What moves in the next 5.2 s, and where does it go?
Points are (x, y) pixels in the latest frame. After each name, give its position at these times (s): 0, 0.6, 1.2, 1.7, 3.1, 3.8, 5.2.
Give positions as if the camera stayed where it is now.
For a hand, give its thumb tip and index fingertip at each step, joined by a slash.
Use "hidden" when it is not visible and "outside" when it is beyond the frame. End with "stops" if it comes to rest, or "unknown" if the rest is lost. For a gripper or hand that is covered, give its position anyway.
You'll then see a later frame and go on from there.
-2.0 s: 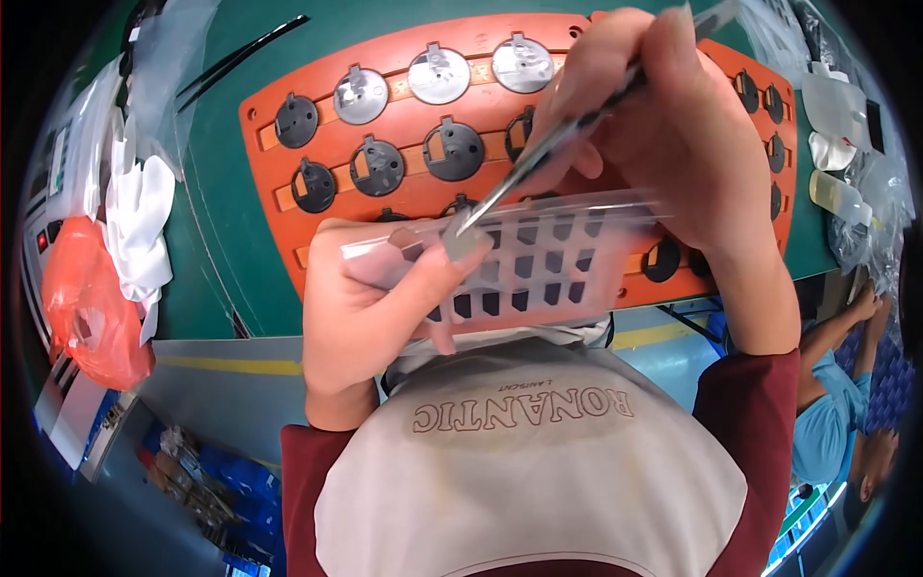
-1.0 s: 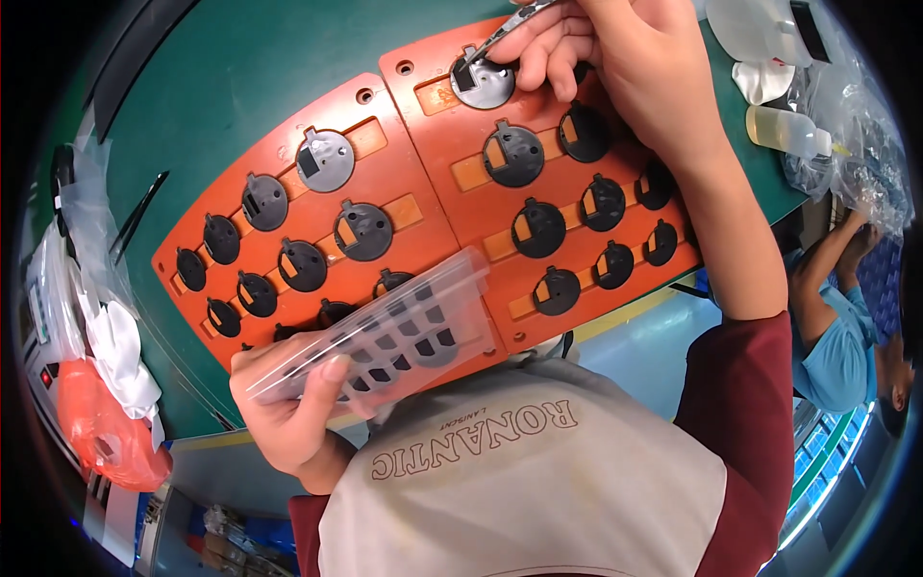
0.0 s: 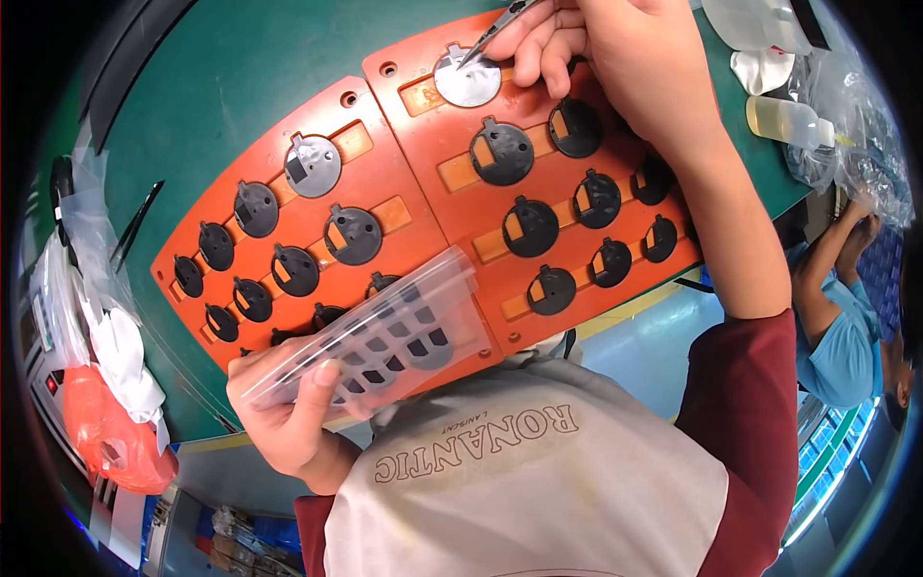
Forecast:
metal tweezers: (511, 17) (499, 35) (767, 191) (805, 238) (662, 5) (655, 6) (878, 155)
clear plastic sheet of black film pieces: (372, 340) (376, 346) (353, 394) (359, 453) (616, 318) (612, 296) (613, 360)
orange tray of black discs: (303, 248) (303, 248) (298, 263) (301, 281) (300, 289) stops
orange tray of black discs: (552, 177) (552, 177) (574, 168) (592, 179) (590, 167) stops
left hand: (336, 363)/(326, 343) (342, 365)/(332, 350) (322, 402)/(326, 394) (322, 454)/(350, 449) (601, 330)/(597, 328) (601, 315)/(600, 292) (576, 409)/(592, 317)
right hand: outside/(540, 8) outside/(534, 19) (839, 213)/(790, 174) (861, 241)/(814, 225) outside/(666, 12) outside/(659, 12) unknown

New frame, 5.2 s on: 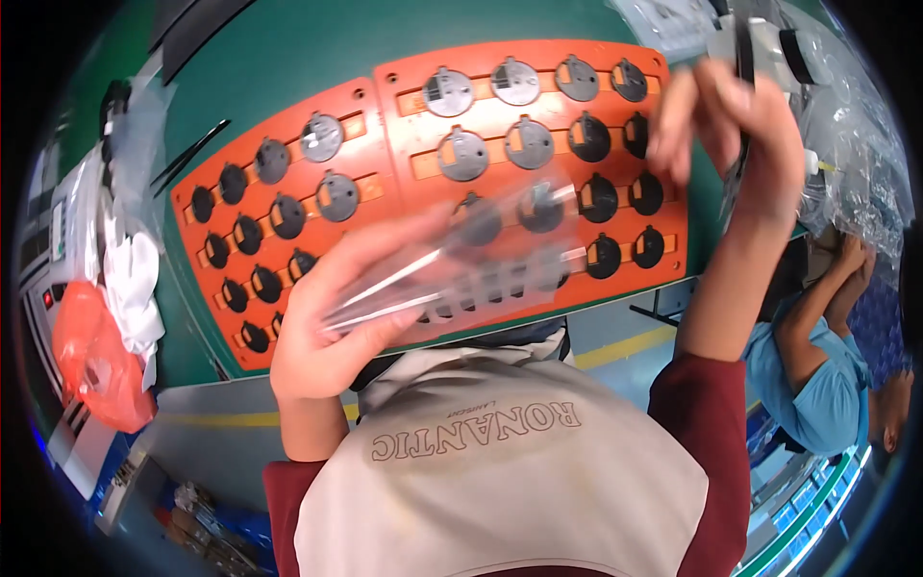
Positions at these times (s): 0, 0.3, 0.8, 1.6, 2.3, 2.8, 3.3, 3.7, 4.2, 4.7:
metal tweezers: (744, 87) (590, 300) (595, 459) (711, 283) (537, 322) (687, 347) (420, 316) (430, 311) (616, 24) (623, 22)
clear plastic sheet of black film pieces: (461, 267) (416, 374) (403, 422) (392, 353) (364, 362) (388, 365) (408, 357) (398, 356) (484, 270) (504, 218)
small black film piece: hidden hidden hidden hidden hidden (374, 317) (402, 319) (386, 325) (539, 65) (554, 60)
small black film piece: hidden hidden hidden hidden hidden (368, 359) (393, 355) (385, 352) (441, 263) (452, 199)
left hand: (428, 306)/(444, 225) (403, 379)/(296, 209) (335, 476)/(347, 375) (368, 395)/(374, 327) (338, 424)/(311, 362) (352, 376)/(362, 357) (366, 374)/(383, 350) (365, 366)/(376, 336) (447, 292)/(450, 252) (467, 234)/(462, 196)
right hand: (726, 54)/(713, 127) (511, 333)/(498, 306) (502, 455)/(458, 386) (580, 230)/(613, 125) (472, 348)/(453, 329) (758, 160)/(704, 324) (447, 285)/(415, 275) (465, 265)/(436, 278) outside/(632, 20) outside/(646, 20)

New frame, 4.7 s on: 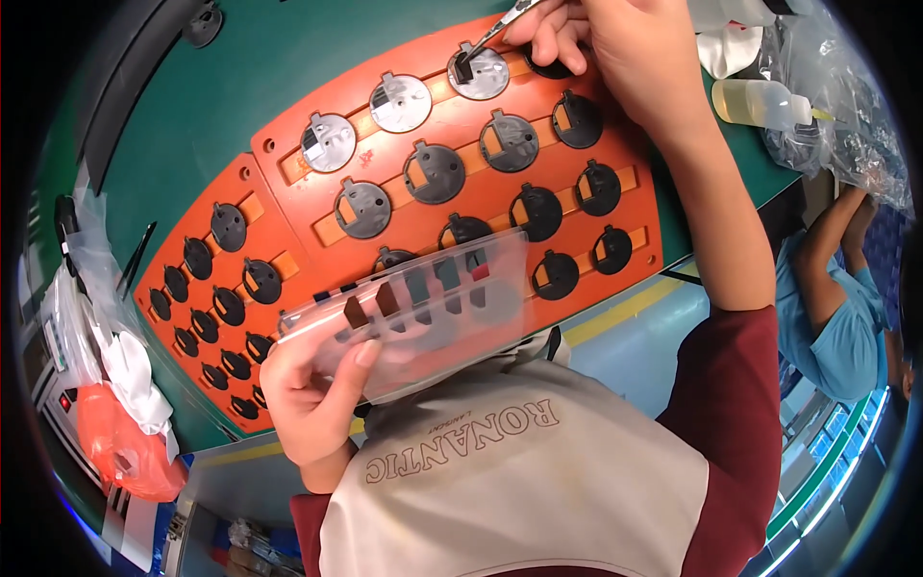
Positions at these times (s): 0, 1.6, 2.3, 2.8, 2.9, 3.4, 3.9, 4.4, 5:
metal tweezers: (516, 13) (510, 32) (625, 171) (401, 373) (398, 365) (653, 8) outside stops
clear plastic sheet of black film pieces: (415, 314) (423, 307) (396, 357) (377, 407) (377, 406) (424, 366) (440, 331) (441, 322) (441, 321)
small black film piece: (355, 312) (349, 312) (373, 302) (375, 327) (363, 355) (547, 65) (540, 48) stops
left hand: (380, 344)/(365, 305) (389, 336)/(368, 295) (361, 377)/(354, 341) (345, 408)/(350, 383) (346, 407)/(350, 385) (367, 377)/(366, 356) (379, 345)/(370, 325) (386, 340)/(371, 316) (387, 339)/(373, 318)
right hand: outside outside/(554, 8) (747, 117)/(620, 119) (439, 370)/(395, 336) (425, 358)/(396, 338) outside/(660, 8) outside/(639, 4) outside/(635, 0) outside/(638, 7)

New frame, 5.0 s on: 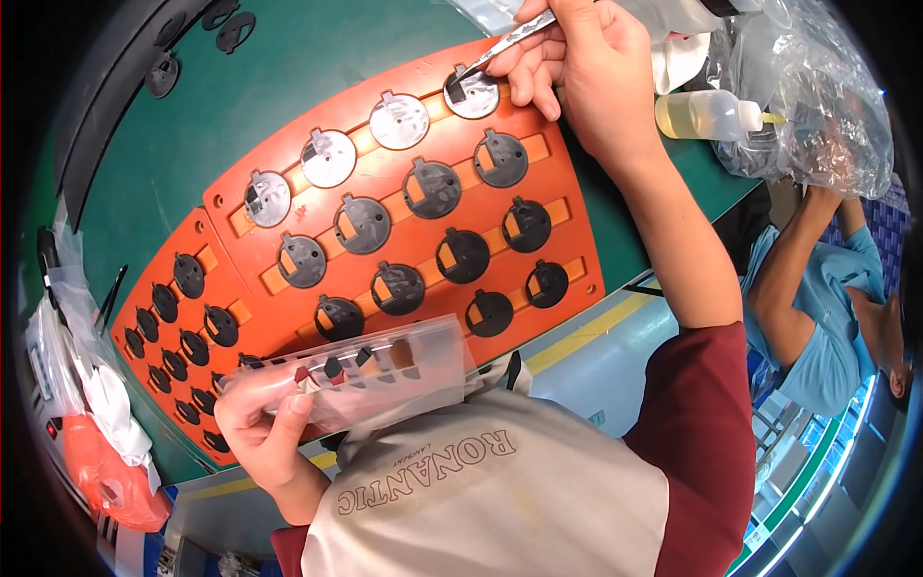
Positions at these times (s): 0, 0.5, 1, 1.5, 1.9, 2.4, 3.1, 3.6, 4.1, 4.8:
metal tweezers: (528, 29) (544, 30) (550, 31) (532, 42) (546, 75) (411, 486) (152, 504) (167, 508) (135, 440) (141, 434)
clear plastic sheet of black film pieces: (361, 374) (363, 371) (363, 371) (366, 367) (319, 431) (189, 477) (194, 499) (204, 511) (200, 494) (199, 488)
orange tray of black discs: (187, 345) (187, 345) (187, 345) (187, 345) (187, 345) (215, 378) (249, 377) stops
orange tray of black discs: (405, 238) (405, 238) (405, 238) (405, 238) (405, 238) (349, 310) (376, 288) stops
small black film piece: (456, 89) (455, 87) (457, 87) (454, 89) (451, 117) (451, 117) hidden hidden hidden hidden
small black film piece: hidden hidden hidden hidden hidden hidden (246, 439) (232, 489) (181, 409) (188, 408)
left hand: (312, 391)/(300, 372) (313, 392)/(301, 373) (312, 393)/(299, 362) (319, 391)/(308, 370) (272, 455)/(260, 443) (177, 490)/(176, 484) (193, 506)/(186, 499) (200, 511)/(194, 507) (197, 497)/(194, 491) (198, 490)/(195, 488)
right hand: outside/(542, 35) (586, 1)/(554, 40) (606, 1)/(565, 34) (570, 3)/(538, 52) (623, 28)/(552, 62) outside/(418, 527) (131, 518)/(148, 496) (139, 502)/(165, 499) (120, 436)/(138, 433) (125, 431)/(144, 425)

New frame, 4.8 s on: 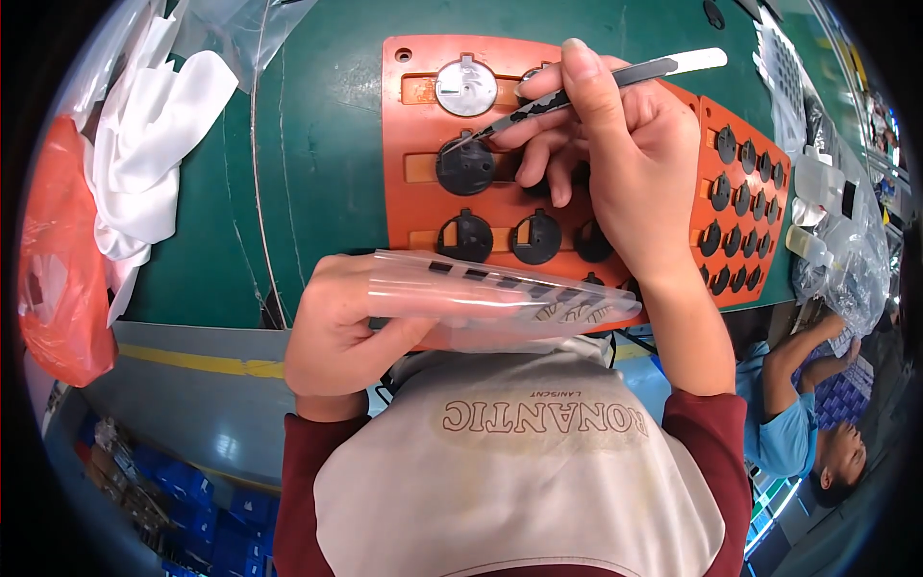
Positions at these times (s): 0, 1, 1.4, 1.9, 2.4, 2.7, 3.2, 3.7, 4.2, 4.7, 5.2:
metal tweezers: (584, 94) (586, 82) (634, 99) (670, 153) (692, 110) (672, 106) (677, 102) (683, 103) (683, 98) (708, 145) (714, 183)
clear plastic sheet of black film pieces: (498, 299) (494, 278) (496, 256) (496, 259) (507, 277) (512, 274) (523, 260) (525, 255) (536, 244) (537, 237) (547, 265)
small black film piece: hidden hidden hidden (489, 237) (550, 155) (530, 156) (529, 155) (527, 153) (523, 153) (517, 143) (517, 143)
small black film piece: hidden hidden hidden hidden hidden hidden hidden hidden hidden (546, 241) (626, 254)
small black film piece: hidden hidden hidden hidden hidden hidden hidden hidden hidden (601, 236) (607, 265)
left hand: (434, 311)/(482, 295) (437, 282)/(485, 270) (429, 270)/(463, 245) (432, 262)/(459, 225) (446, 287)/(468, 265) (450, 278)/(471, 267) (463, 263)/(482, 246) (464, 252)/(466, 241) (475, 243)/(484, 228) (474, 243)/(487, 213) (496, 255)/(509, 221)
right hand: (593, 49)/(544, 90) (600, 38)/(545, 75) (703, 41)/(621, 82) (766, 92)/(668, 135) (766, 89)/(695, 100) (706, 76)/(649, 101) (705, 73)/(648, 93) (708, 68)/(655, 95) (704, 69)/(653, 95) (766, 112)/(698, 127) (770, 147)/(707, 176)

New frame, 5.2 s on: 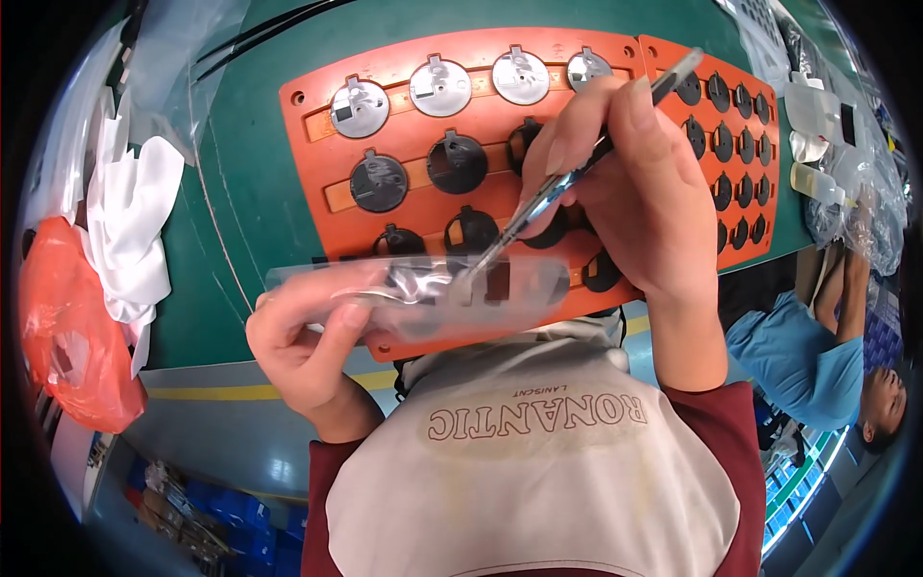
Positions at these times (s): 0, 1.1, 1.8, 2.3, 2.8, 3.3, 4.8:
metal tweezers: (588, 162) (653, 69) (665, 64) (664, 68) (669, 161) (678, 174) hidden
clear plastic sheet of black film pieces: (425, 296) (457, 275) (458, 262) (457, 263) (444, 272) (454, 273) (481, 263)
small black film piece: (461, 286) (529, 137) stops
small black film piece: (498, 281) hidden hidden hidden (499, 241) (572, 277) hidden
left hand: (371, 296)/(375, 263) (404, 280)/(398, 268) (405, 271)/(402, 256) (401, 277)/(388, 252) (387, 289)/(380, 255) (386, 290)/(375, 250) (421, 270)/(392, 249)
right hand: (666, 83)/(582, 155) (695, 35)/(652, 74) (693, 40)/(657, 72) (674, 49)/(637, 79) (754, 106)/(649, 144) (758, 103)/(682, 147) unknown

